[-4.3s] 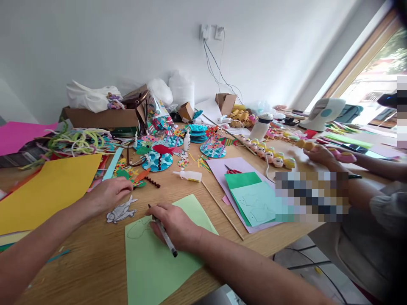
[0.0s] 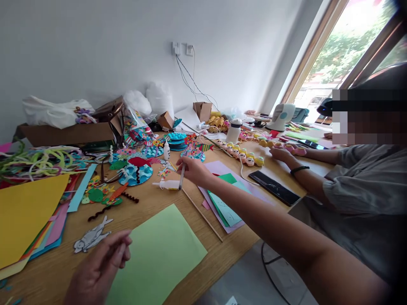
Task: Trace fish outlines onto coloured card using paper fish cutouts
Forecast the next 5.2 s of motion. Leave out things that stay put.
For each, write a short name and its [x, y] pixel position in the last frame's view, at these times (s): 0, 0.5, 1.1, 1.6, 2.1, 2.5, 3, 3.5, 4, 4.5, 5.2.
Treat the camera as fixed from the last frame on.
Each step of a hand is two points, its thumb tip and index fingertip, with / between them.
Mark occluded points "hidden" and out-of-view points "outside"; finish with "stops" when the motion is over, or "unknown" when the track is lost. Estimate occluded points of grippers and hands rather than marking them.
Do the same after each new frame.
clear pen with black ends: [182, 175] [154, 248] [139, 254] [133, 259] [131, 261] [130, 262] [129, 260] [134, 272] [128, 277] [129, 278] [150, 251]
small paper fish cutout: [180, 168] [132, 245] [112, 271] [111, 279] [115, 278] [115, 277] [114, 278] [114, 279] [110, 283] [108, 284] [115, 279]
left hand: [125, 248]/[130, 233] [126, 255]/[125, 245] [89, 291]/[94, 268] outside/[108, 304] outside/[112, 303] outside outside/[113, 303] outside/[111, 304] outside/[108, 304] outside/[98, 295] [94, 291]/[115, 291]
right hand: [179, 172]/[176, 167] [148, 247]/[139, 242] [126, 262]/[126, 249] [128, 264]/[121, 257] [132, 258]/[119, 257] [131, 258]/[118, 257] [131, 257]/[119, 254] [129, 270]/[120, 272] [124, 276]/[116, 280] [128, 274]/[116, 280] [123, 262]/[123, 269]

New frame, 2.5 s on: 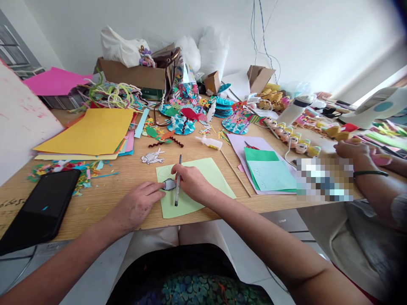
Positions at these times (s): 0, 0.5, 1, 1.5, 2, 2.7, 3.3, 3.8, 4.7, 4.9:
clear pen with black ends: [178, 180] [177, 180] [182, 186] [177, 188] [178, 188] [202, 174] [196, 173] stops
left hand: [154, 197]/[167, 197] [154, 198]/[167, 197] [154, 197]/[166, 197] [152, 198]/[165, 196] [147, 187]/[161, 188] [159, 184]/[168, 191] [161, 187]/[174, 190] [160, 186]/[173, 191] [164, 186]/[175, 191] [164, 187]/[176, 189]
right hand: [179, 178]/[170, 175] [179, 178]/[171, 173] [179, 184]/[173, 183] [174, 186]/[169, 186] [178, 186]/[169, 186] [185, 172]/[181, 178] [183, 180]/[183, 179] [182, 181]/[182, 181] [184, 179]/[184, 179] [184, 179]/[184, 178]

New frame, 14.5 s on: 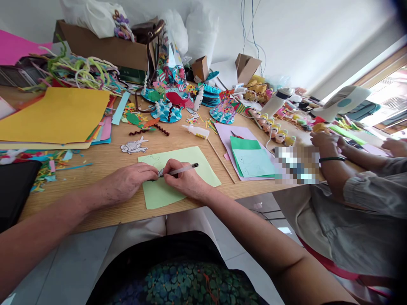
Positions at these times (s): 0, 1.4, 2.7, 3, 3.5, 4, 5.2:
clear pen with black ends: [180, 170] [182, 169] [178, 171] [177, 172] [175, 175] [170, 175] [168, 176]
small paper fish cutout: [157, 175] [156, 176] [153, 177] [152, 177] [150, 178] stops
right hand: [166, 177]/[166, 177] [168, 175]/[167, 176] [163, 180]/[163, 180] [161, 181]/[161, 182] [159, 181]/[158, 182] [158, 182]/[156, 183] [153, 182]/[150, 183]

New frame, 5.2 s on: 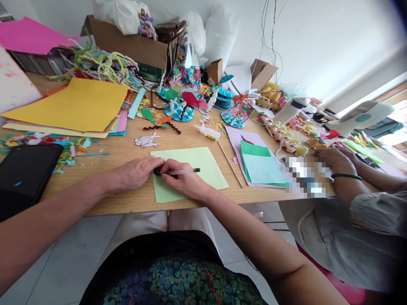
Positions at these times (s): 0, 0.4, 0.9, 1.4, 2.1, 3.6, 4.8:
clear pen with black ends: [179, 172] [204, 158] [186, 161] [187, 162] [183, 165] [178, 170] [177, 169]
right hand: [165, 177]/[162, 177] [185, 157]/[182, 157] [171, 159]/[166, 159] [172, 160]/[167, 161] [169, 173]/[165, 174] [163, 175]/[159, 174] [162, 174]/[159, 174]

